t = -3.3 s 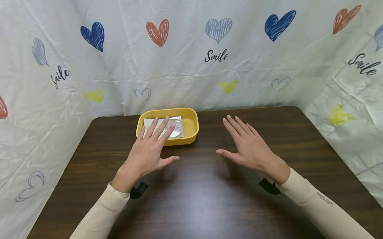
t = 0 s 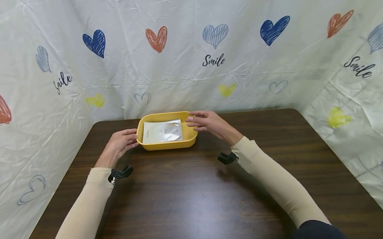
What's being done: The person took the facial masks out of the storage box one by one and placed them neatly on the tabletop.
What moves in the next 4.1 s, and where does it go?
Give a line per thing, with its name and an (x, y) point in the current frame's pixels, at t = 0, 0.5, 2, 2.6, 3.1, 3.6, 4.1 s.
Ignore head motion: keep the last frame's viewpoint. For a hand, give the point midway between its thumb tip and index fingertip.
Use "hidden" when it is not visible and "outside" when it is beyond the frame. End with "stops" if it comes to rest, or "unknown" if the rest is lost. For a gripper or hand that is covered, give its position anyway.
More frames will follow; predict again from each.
white and silver facial mask packet: (163, 132) (163, 132) (161, 130) (161, 130) (161, 130) (164, 129) (168, 126)
right hand: (194, 117) (187, 115) (180, 118) (179, 122) (176, 126) (180, 124) (186, 120)

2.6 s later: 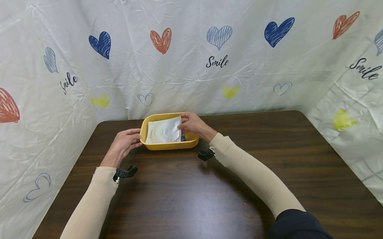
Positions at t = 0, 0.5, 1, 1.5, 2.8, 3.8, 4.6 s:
white and silver facial mask packet: (165, 131) (165, 131) (167, 129) (171, 127) (194, 120) (210, 117) (219, 118)
right hand: (182, 122) (180, 127) (183, 125) (190, 121) (215, 115) (232, 113) (241, 113)

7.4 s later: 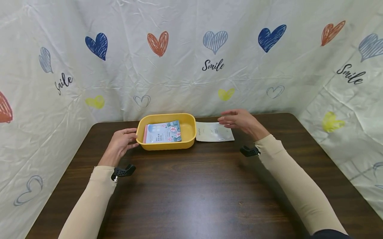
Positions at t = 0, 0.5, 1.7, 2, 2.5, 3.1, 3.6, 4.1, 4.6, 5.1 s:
right hand: (226, 116) (215, 115) (196, 116) (193, 116) (188, 117) (185, 119) (181, 119) (176, 122) (174, 124) (172, 125)

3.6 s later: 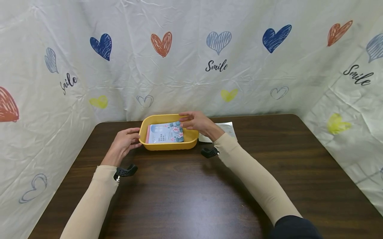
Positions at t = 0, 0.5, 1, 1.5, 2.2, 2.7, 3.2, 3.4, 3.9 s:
right hand: (184, 120) (179, 122) (177, 125) (175, 126) (177, 124) (178, 125) (179, 126) (176, 130) (175, 129)

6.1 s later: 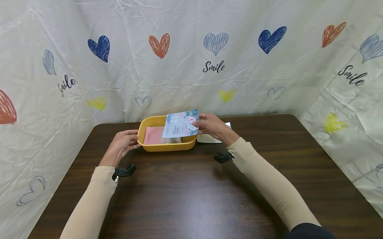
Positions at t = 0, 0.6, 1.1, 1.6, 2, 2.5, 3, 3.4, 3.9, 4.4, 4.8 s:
blue floral facial mask packet: (181, 124) (191, 121) (200, 120) (207, 120) (214, 120) (223, 121) (228, 121) (231, 120) (236, 121) (242, 123) (247, 126)
right hand: (197, 120) (209, 118) (218, 117) (226, 118) (234, 118) (245, 119) (251, 120) (256, 120) (263, 121) (268, 122) (271, 124)

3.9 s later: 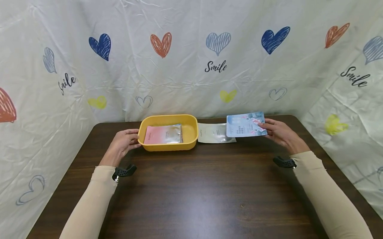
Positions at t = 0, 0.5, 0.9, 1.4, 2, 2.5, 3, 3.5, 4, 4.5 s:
blue floral facial mask packet: (246, 125) (251, 127) (255, 129) (250, 133) stops
right hand: (264, 122) (270, 123) (273, 125) (277, 124) (272, 121) (260, 119) (249, 117) (241, 116) (231, 114) (219, 115)

